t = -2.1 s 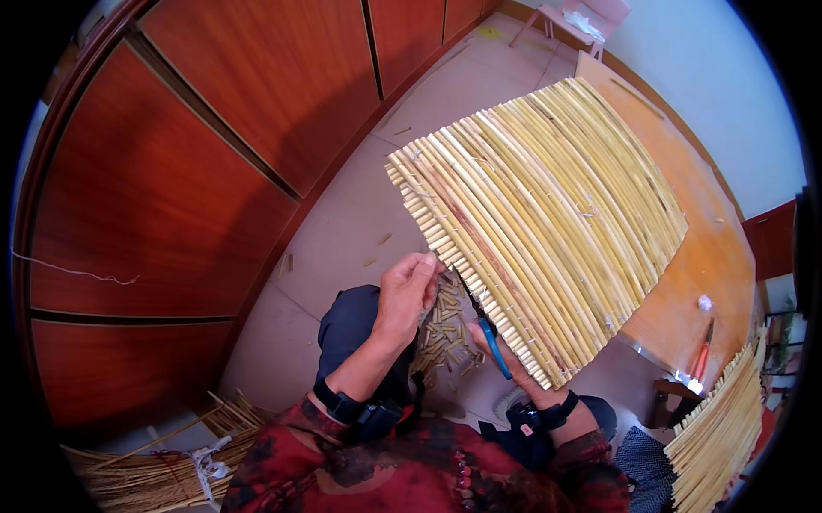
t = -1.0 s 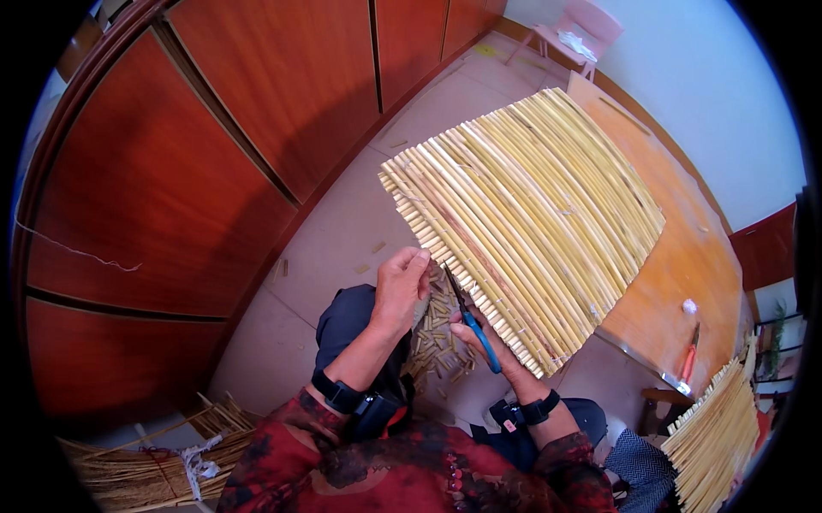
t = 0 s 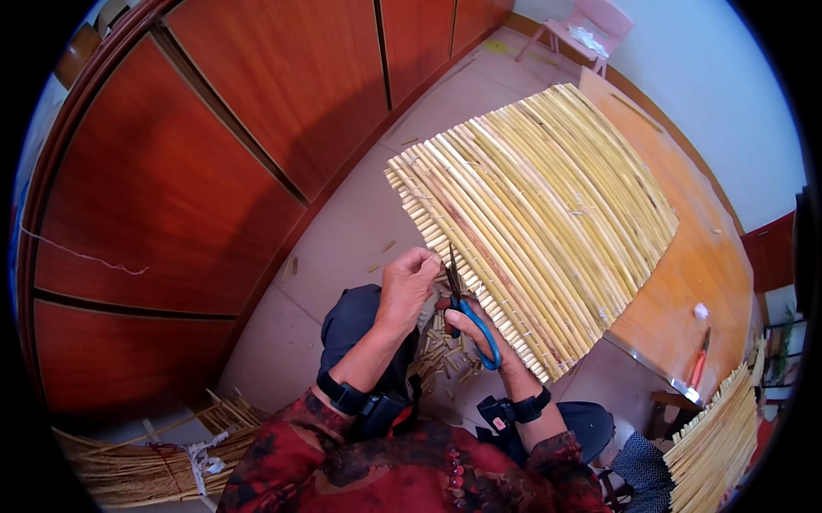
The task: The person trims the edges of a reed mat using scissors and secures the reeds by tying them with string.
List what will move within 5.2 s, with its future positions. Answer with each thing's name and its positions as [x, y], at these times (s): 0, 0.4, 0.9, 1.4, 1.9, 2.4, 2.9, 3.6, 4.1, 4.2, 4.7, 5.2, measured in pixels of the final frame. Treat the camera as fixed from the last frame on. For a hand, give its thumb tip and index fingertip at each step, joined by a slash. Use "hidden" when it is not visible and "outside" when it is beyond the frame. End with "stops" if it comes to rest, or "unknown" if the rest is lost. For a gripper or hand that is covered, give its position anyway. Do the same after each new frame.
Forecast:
blue-handled scissors: [460, 303] [463, 303] [466, 309] [465, 310] [473, 335] [477, 330] [477, 331] [479, 330] [482, 330] [482, 328] [489, 328] [488, 326]
left hand: [437, 258]/[441, 266] [437, 257]/[442, 267] [436, 264]/[435, 273] [437, 260]/[439, 270] [445, 263]/[447, 271] [446, 265]/[445, 273] [447, 268]/[443, 276] [448, 270]/[444, 276] [447, 270]/[445, 276] stops
right hand: [450, 313]/[441, 307] [448, 311]/[448, 318] [451, 317]/[461, 324] [453, 317]/[447, 318] [457, 348]/[462, 348] [460, 340]/[463, 342] [457, 340]/[465, 344] [459, 337]/[466, 334] [463, 340]/[469, 339] [463, 339]/[470, 337] [472, 336]/[487, 311] [480, 329]/[495, 292]

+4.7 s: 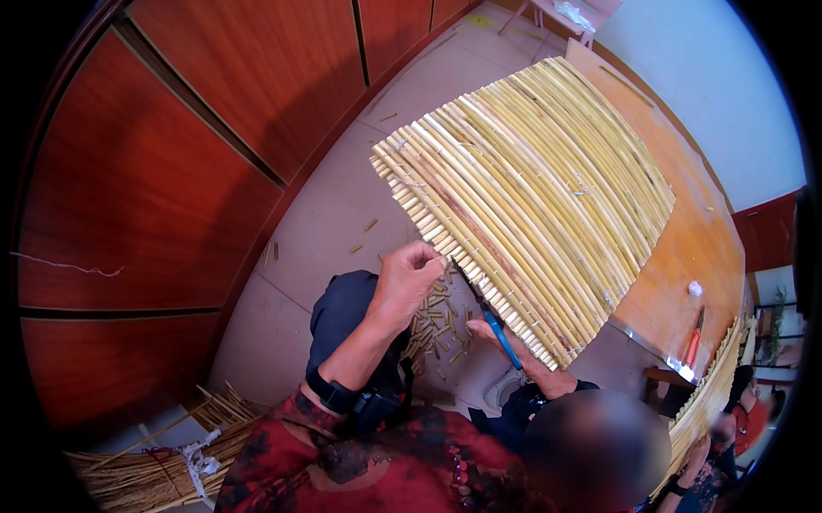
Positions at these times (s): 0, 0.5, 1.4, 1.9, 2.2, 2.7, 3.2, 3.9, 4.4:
right hand: [471, 327]/[484, 299] [479, 318]/[491, 279] [464, 334]/[470, 330] [465, 337]/[470, 332] [463, 333]/[467, 331] [464, 338]/[467, 333] [461, 331]/[462, 326] [473, 324]/[487, 285] [475, 334]/[484, 325]

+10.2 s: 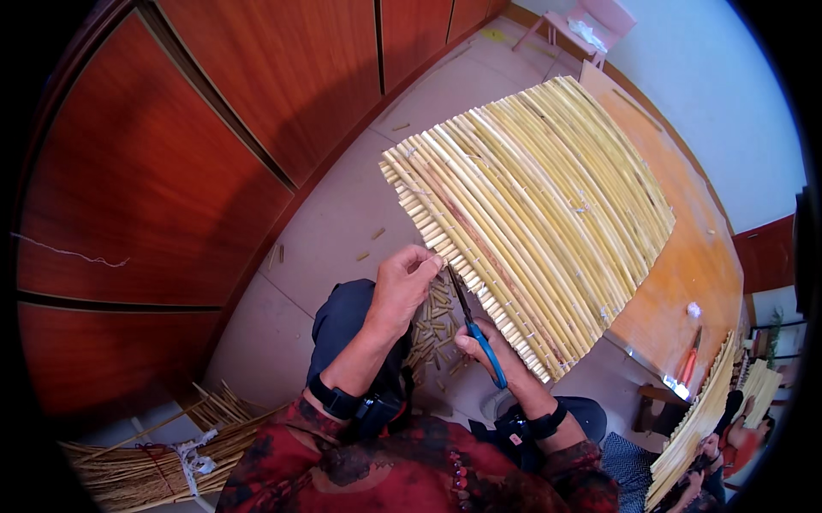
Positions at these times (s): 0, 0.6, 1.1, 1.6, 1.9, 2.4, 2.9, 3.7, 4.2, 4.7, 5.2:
right hand: [455, 341]/[460, 339] [452, 331]/[458, 332] [453, 345]/[459, 344] [451, 330]/[455, 333] [449, 330]/[455, 332] [450, 331]/[456, 330] [452, 327]/[459, 326] [462, 326]/[473, 324] [451, 340]/[456, 335] [450, 330]/[456, 329] [446, 324]/[454, 328]

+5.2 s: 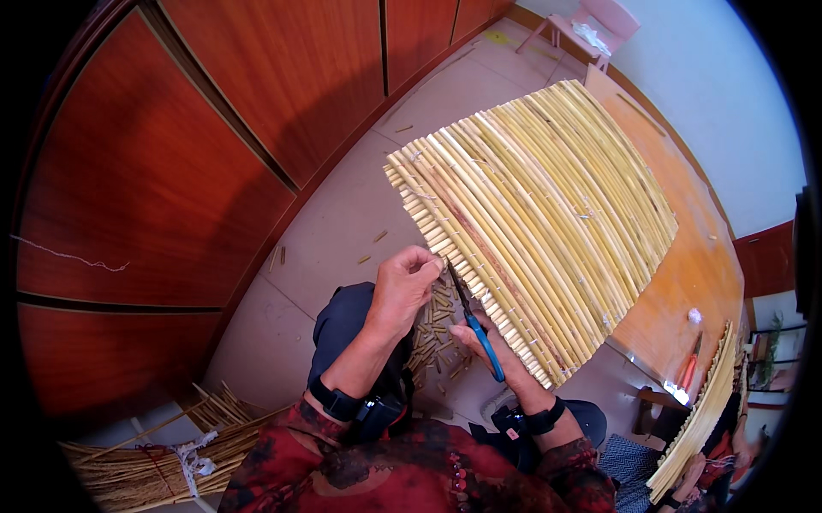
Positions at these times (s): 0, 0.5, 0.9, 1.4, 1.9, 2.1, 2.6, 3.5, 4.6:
left hand: [441, 261]/[440, 267] [434, 255]/[436, 264] [440, 257]/[441, 264] [439, 264]/[440, 267] [431, 249]/[435, 256] stops
right hand: [449, 329]/[457, 333] [458, 326]/[470, 315] [454, 340]/[460, 335] [448, 332]/[458, 333] [448, 337]/[457, 338] [448, 331]/[455, 335] [449, 332]/[454, 334] [451, 330]/[460, 338] [449, 328]/[462, 327]

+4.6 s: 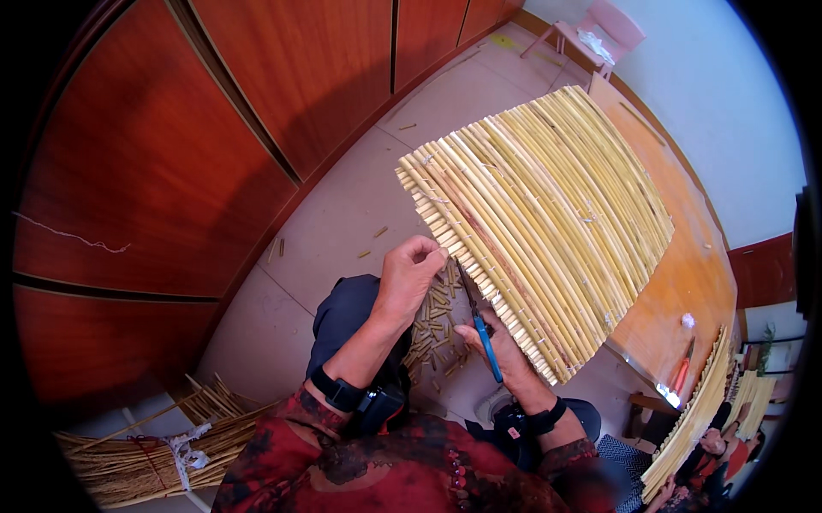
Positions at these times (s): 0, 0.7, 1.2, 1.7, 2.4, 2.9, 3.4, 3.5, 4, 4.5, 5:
blue-handled scissors: [479, 322] [481, 324] [481, 322] [470, 315] [461, 301] [468, 306] [461, 305] stops
right hand: [456, 328]/[468, 327] [460, 329]/[468, 332] [459, 336]/[468, 335] [450, 330]/[455, 321] [439, 313]/[446, 302] [445, 314]/[454, 310] [445, 323]/[446, 301] [449, 320]/[446, 298] [445, 316]/[446, 309] [454, 306]/[452, 290] [439, 312]/[444, 304]

